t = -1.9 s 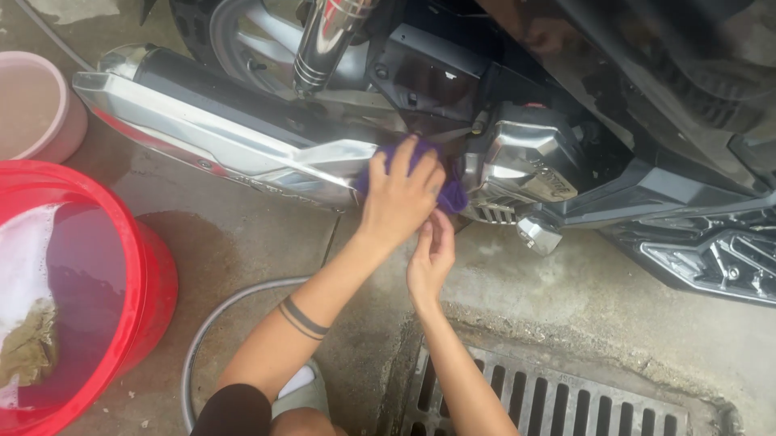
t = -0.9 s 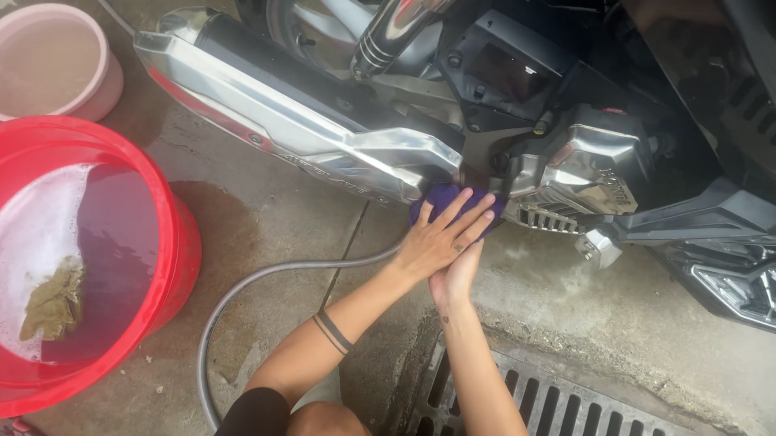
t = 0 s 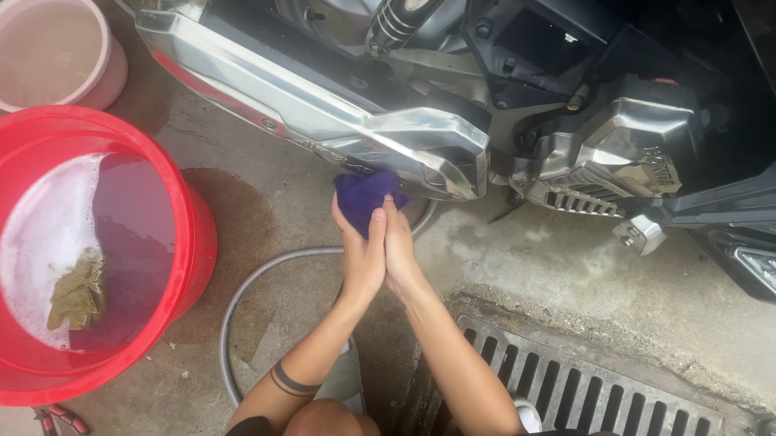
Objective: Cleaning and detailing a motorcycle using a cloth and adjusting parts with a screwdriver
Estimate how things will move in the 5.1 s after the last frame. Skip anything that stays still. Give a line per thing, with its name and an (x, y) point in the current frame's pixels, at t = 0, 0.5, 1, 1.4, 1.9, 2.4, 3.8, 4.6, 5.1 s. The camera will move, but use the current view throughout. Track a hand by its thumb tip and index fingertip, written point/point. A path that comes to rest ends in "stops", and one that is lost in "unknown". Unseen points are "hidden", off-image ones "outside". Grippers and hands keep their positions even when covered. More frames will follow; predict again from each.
purple cloth: (367, 197) (474, 176) (482, 197) (477, 204) (329, 150) (310, 149) (639, 171) (660, 124) (679, 126)
left hand: (381, 212)/(349, 189) (469, 196)/(478, 175) (473, 205)/(481, 189) (455, 218)/(461, 206) (306, 182)/(321, 162) (321, 155)/(314, 142) (632, 174)/(638, 148) (645, 149)/(654, 105) (648, 160)/(698, 106)
right hand: (422, 199)/(414, 191) (475, 211)/(488, 193) (478, 216)/(495, 201) (471, 206)/(494, 207) (313, 179)/(294, 152) (337, 172)/(304, 134) (721, 208)/(708, 181) (705, 204)/(681, 196) (703, 214)/(687, 195)

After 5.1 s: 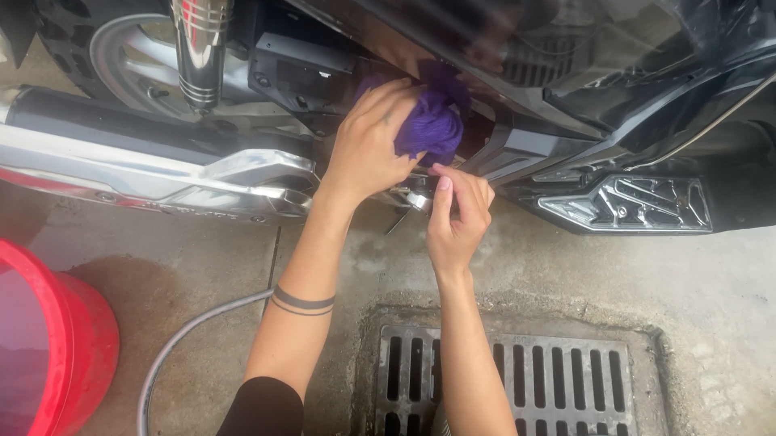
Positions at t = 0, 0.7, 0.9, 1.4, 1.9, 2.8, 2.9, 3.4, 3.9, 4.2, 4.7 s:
purple cloth: (422, 121) (374, 185) (447, 219) (395, 221) (459, 208) (366, 198) (344, 193) (311, 187) (322, 109) (328, 87) (330, 78)
left hand: (418, 151)/(422, 105) (396, 206)/(403, 178) (400, 213)/(401, 186) (358, 198)/(362, 190) (338, 202)/(343, 194) (336, 213)/(338, 193) (327, 217)/(322, 180) (264, 192)/(275, 178) (333, 137)/(324, 92) (351, 122)/(350, 66) (348, 87)/(363, 59)
right hand: (448, 181)/(434, 170) (438, 225)/(462, 207) (437, 223)/(448, 215) (406, 208)/(435, 213) (431, 202)/(463, 206) (342, 209)/(383, 200) (326, 217)/(344, 183) (274, 248)/(290, 206) (352, 168)/(348, 138) (396, 167)/(406, 160) (406, 168)/(405, 171)

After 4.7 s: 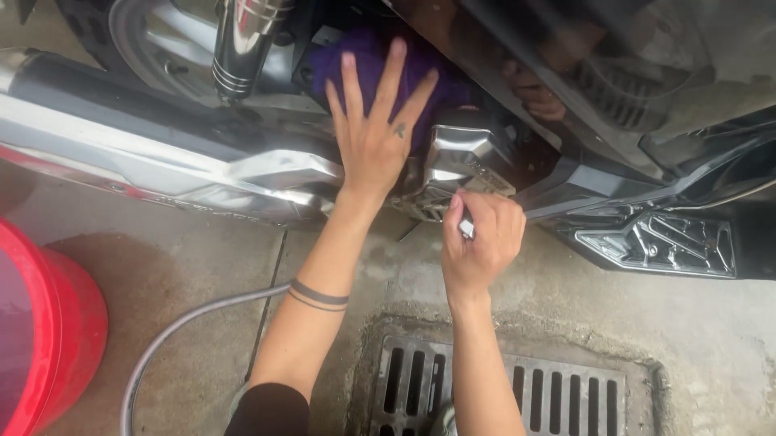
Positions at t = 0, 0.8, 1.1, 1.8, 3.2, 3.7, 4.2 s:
purple cloth: (382, 82) (347, 91) (371, 100) (325, 66) (227, 160) (235, 166) (300, 242)
left hand: (400, 94)/(424, 66) (413, 103)/(348, 79) (391, 124)/(396, 88) (331, 88)/(322, 65) (236, 198)/(209, 139) (231, 212)/(218, 177) (311, 283)/(308, 266)
right hand: (461, 195)/(458, 197) (460, 193)/(460, 199) (458, 196)/(458, 200) (467, 195)/(460, 202) (255, 207)/(225, 146) (241, 239)/(230, 166) (337, 283)/(343, 255)

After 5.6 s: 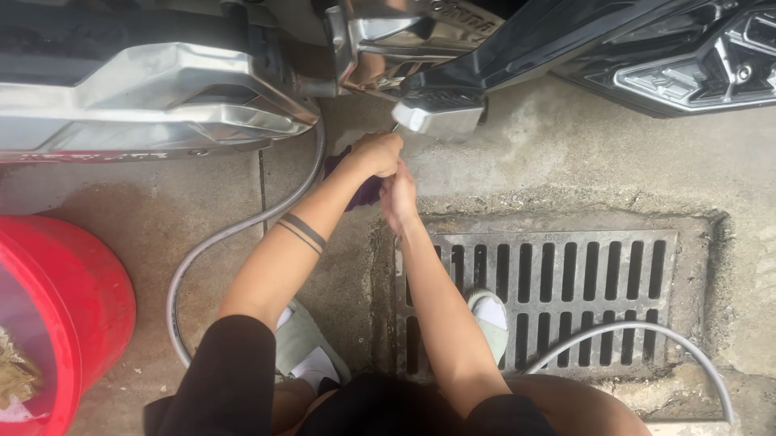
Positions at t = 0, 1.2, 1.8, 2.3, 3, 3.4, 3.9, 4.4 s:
red-handled screwdriver: (393, 133) (550, 223) hidden hidden hidden hidden hidden hidden
left hand: (391, 168)/(392, 156) (516, 220)/(520, 198) outside unknown
right hand: (394, 159)/(392, 147) (615, 244)/(593, 245) unknown

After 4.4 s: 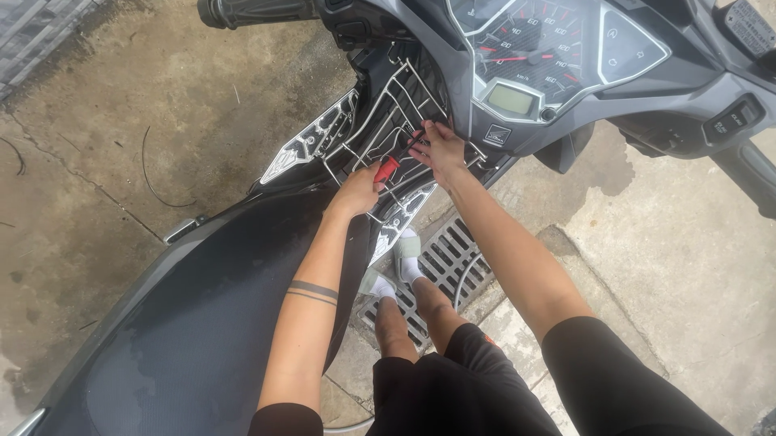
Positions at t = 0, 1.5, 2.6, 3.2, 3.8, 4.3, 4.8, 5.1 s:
left hand: (380, 190)/(378, 170) (385, 189)/(373, 180) (388, 186)/(374, 174) (384, 183)/(371, 170) (390, 191)/(386, 184) (398, 188)/(380, 172) (391, 186)/(379, 172) (390, 190)/(385, 183)
right hand: (432, 123)/(424, 125) (388, 155)/(393, 154) (392, 161)/(400, 156) (390, 153)/(401, 147) (399, 152)/(403, 150) (396, 147)/(399, 149) (387, 150)/(397, 148) (389, 156)/(400, 150)

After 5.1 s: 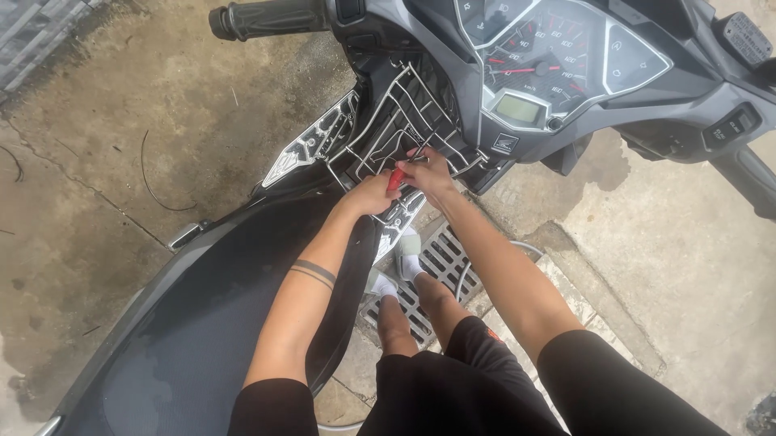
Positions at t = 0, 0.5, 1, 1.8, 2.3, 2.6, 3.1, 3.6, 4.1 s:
red-handled screwdriver: (399, 174) (399, 172) (394, 178) (394, 169) (401, 164) (400, 172) (397, 166) (394, 161) (394, 148)
left hand: (397, 196)/(391, 188) (402, 195)/(390, 195) (403, 198)/(392, 199) (389, 184)/(381, 179) (390, 179)/(385, 178) (410, 192)/(396, 193) (390, 176)/(381, 173) (395, 183)/(383, 188) (377, 163)/(366, 155)
right hand: (396, 162)/(406, 156) (403, 156)/(414, 147) (393, 164)/(405, 157) (389, 159)/(401, 152) (391, 156)/(403, 149) (400, 155)/(410, 147) (390, 160)/(402, 152) (397, 158)/(400, 151) (464, 140)/(470, 133)

